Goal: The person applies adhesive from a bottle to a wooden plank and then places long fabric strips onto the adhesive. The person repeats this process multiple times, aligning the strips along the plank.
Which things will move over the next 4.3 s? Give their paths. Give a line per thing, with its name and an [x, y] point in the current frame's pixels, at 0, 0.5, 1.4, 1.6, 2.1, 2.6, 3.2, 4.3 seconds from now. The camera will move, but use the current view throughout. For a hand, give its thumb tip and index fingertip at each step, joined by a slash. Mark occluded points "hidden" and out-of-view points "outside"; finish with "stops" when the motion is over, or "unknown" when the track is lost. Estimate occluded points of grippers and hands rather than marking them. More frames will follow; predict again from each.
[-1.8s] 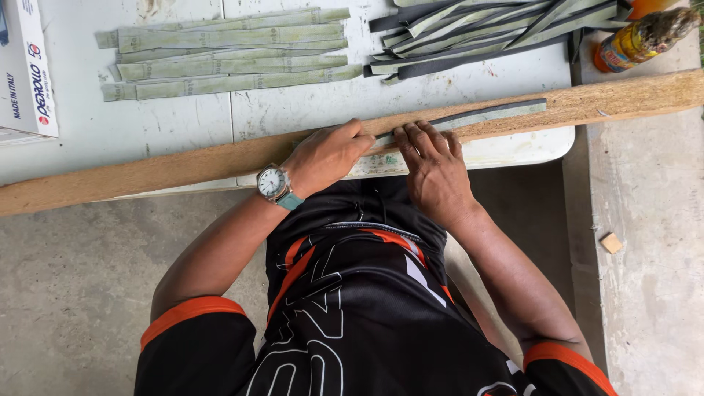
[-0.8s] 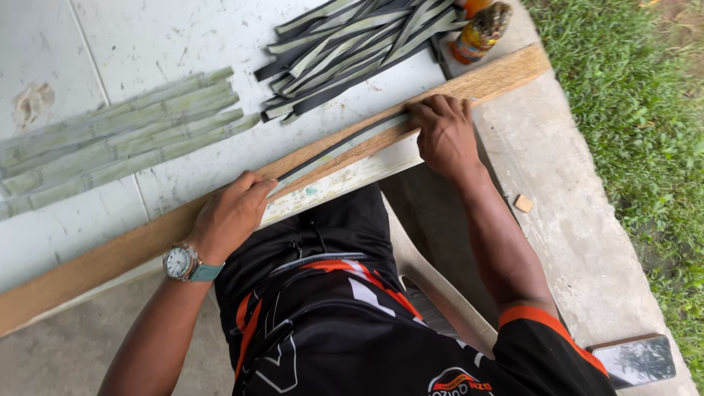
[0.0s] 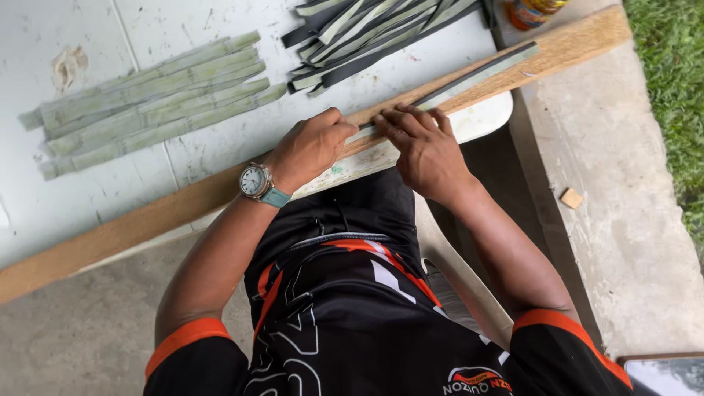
green and black fabric strip: [424, 105] [419, 107] [419, 107] [421, 105] [435, 95] [407, 104] [409, 101] [418, 68]
left hand: [343, 137]/[355, 129] [335, 145]/[344, 136] [305, 160]/[312, 148] [305, 160]/[313, 149] [315, 173]/[312, 142] [307, 178]/[301, 148] [303, 181]/[293, 149] [399, 153]/[393, 116]
right hand: [408, 151]/[376, 115] [387, 155]/[366, 124] [358, 161]/[332, 132] [348, 163]/[322, 136] [347, 159]/[322, 129] [432, 138]/[401, 99] [519, 89]/[515, 54] [479, 126]/[466, 117]

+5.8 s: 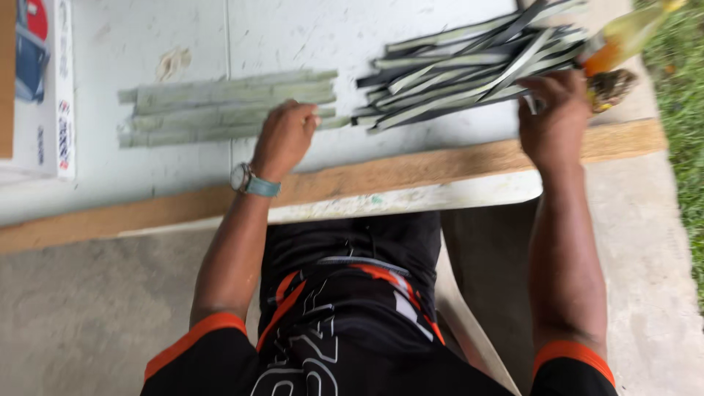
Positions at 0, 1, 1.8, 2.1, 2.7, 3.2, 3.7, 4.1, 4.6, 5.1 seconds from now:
green and black fabric strip: [233, 132] [326, 152] [380, 169] [387, 167] [386, 174] [382, 168] [375, 167] [370, 167] [383, 170] [394, 166]
left hand: [319, 120]/[318, 108] [413, 153]/[415, 140] [269, 178]/[286, 154] [280, 198]/[275, 150] [473, 172]/[483, 154] [470, 169]/[483, 162] [462, 164]/[474, 159] [456, 166]/[452, 167] [440, 168]/[441, 170] [417, 172]/[419, 173]
right hand: [526, 99]/[523, 82] [431, 151]/[433, 131] [490, 165]/[492, 158] [501, 159]/[495, 151] [506, 166]/[499, 154] [502, 171]/[496, 160] [501, 193]/[496, 152] [493, 193]/[483, 157] [484, 194]/[471, 160] [464, 198]/[451, 163]

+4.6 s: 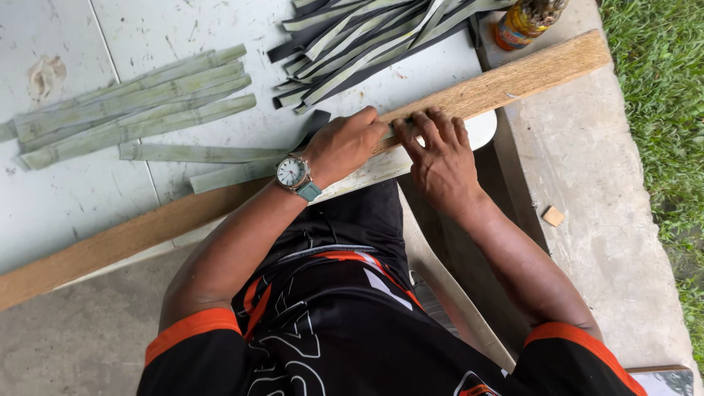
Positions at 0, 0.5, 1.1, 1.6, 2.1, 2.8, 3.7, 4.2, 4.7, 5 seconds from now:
green and black fabric strip: [303, 161] [316, 151] [334, 146] [330, 147] [330, 154] [334, 151] [354, 140] [328, 149] [326, 162] [317, 156]
left hand: [369, 137]/[372, 138] [347, 147]/[349, 147] [336, 152]/[335, 153] [326, 162]/[326, 159] [318, 161]/[320, 138] [312, 166]/[313, 165] [295, 174]/[296, 166] [270, 190]/[278, 172] [276, 176]/[280, 161] [261, 162]/[271, 147]
right hand: [420, 154]/[398, 120] [402, 163]/[379, 128] [380, 167]/[355, 138] [363, 171]/[338, 140] [363, 170]/[341, 139] [356, 173]/[335, 145] [336, 177]/[307, 149] [414, 153]/[393, 114] [465, 112]/[464, 106] [441, 136]/[436, 126]

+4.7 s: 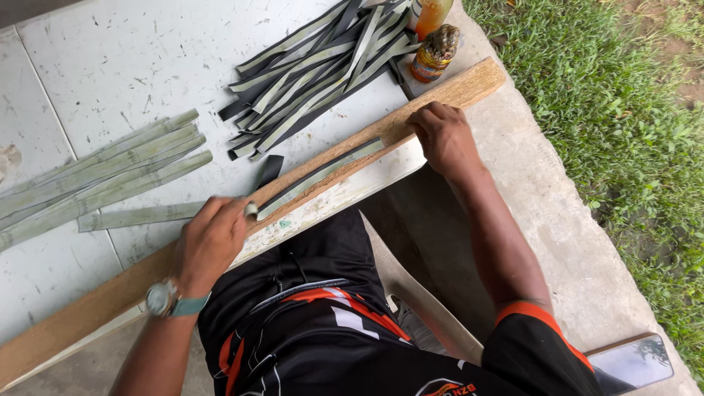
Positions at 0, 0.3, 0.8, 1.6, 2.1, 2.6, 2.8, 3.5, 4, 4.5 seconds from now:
green and black fabric strip: [288, 192] [276, 188] [365, 137] [375, 134] [372, 127] [368, 129] [369, 128] [375, 125] [371, 125] [367, 132]
left hand: [241, 212]/[244, 199] [223, 201]/[230, 186] [310, 169]/[315, 160] [302, 181]/[308, 169] [293, 179]/[297, 176] [285, 190]/[288, 182] [280, 194]/[283, 184] [268, 203]/[270, 197] [275, 225]/[263, 179] [271, 234]/[264, 190]
right hand: [408, 130]/[405, 124] [390, 154]/[384, 146] [455, 105]/[456, 62] [356, 177]/[327, 156] [340, 177]/[316, 156] [334, 184]/[306, 158] [329, 186]/[300, 164] [305, 202]/[282, 176] [307, 195]/[278, 175] [391, 154]/[361, 125]

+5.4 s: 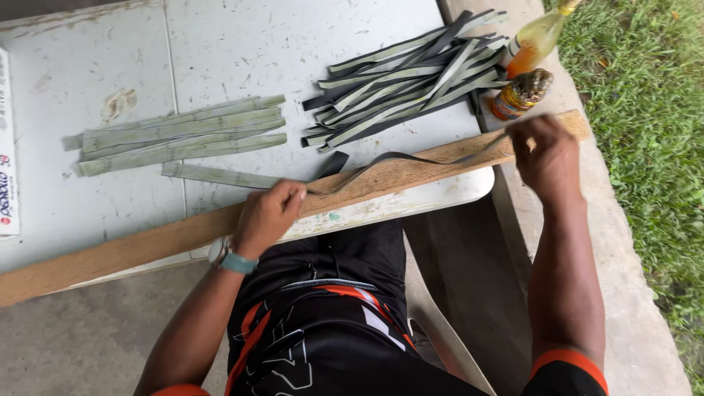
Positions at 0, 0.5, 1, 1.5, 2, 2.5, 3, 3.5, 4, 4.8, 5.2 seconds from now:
green and black fabric strip: [396, 156] [399, 83] stops
green and black fabric strip: [269, 183] [269, 183] [306, 166] [330, 180] [339, 184] [337, 180] [340, 177] [334, 180] [339, 188] [358, 181] [363, 179]
left hand: [301, 193]/[300, 192] [296, 133]/[300, 111] [338, 177]/[338, 166] [261, 211]/[266, 181] [371, 190]/[371, 173] [420, 163]/[428, 154] [418, 171]/[421, 160] [406, 173]/[406, 169] [397, 177]/[399, 175] [389, 184]/[389, 179] [375, 191]/[378, 184]
right hand: [517, 136]/[514, 135] [426, 96]/[414, 78] [365, 144]/[362, 136] [451, 172]/[438, 161] [447, 158]/[439, 147] [444, 160]/[442, 151] [444, 166]/[439, 155] [448, 192]/[435, 153] [441, 191]/[423, 156] [431, 194]/[410, 163] [429, 198]/[404, 165]

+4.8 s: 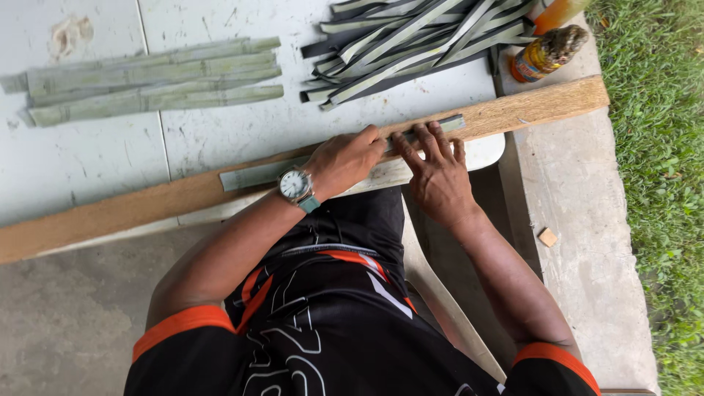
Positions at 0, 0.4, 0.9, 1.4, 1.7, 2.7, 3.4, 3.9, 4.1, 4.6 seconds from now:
green and black fabric strip: [343, 154] [354, 151] [340, 159] [327, 164] [371, 153] [410, 128] [414, 128] [412, 129] [416, 122] [429, 116]
left hand: [373, 152]/[374, 147] [358, 160]/[361, 152] [330, 168]/[342, 156] [310, 166]/[320, 157] [365, 150]/[373, 141] [389, 138]/[391, 133] [374, 142]/[371, 143] [353, 145]/[361, 143] [348, 147]/[353, 145] [341, 153]/[347, 144]
right hand: [419, 165]/[398, 130] [416, 169]/[391, 131] [452, 150]/[447, 118] [430, 161]/[424, 151] [491, 131]/[481, 122] [427, 154]/[418, 114] [417, 163]/[400, 125] [408, 165]/[391, 127] [404, 166]/[383, 129] [387, 165]/[373, 130]

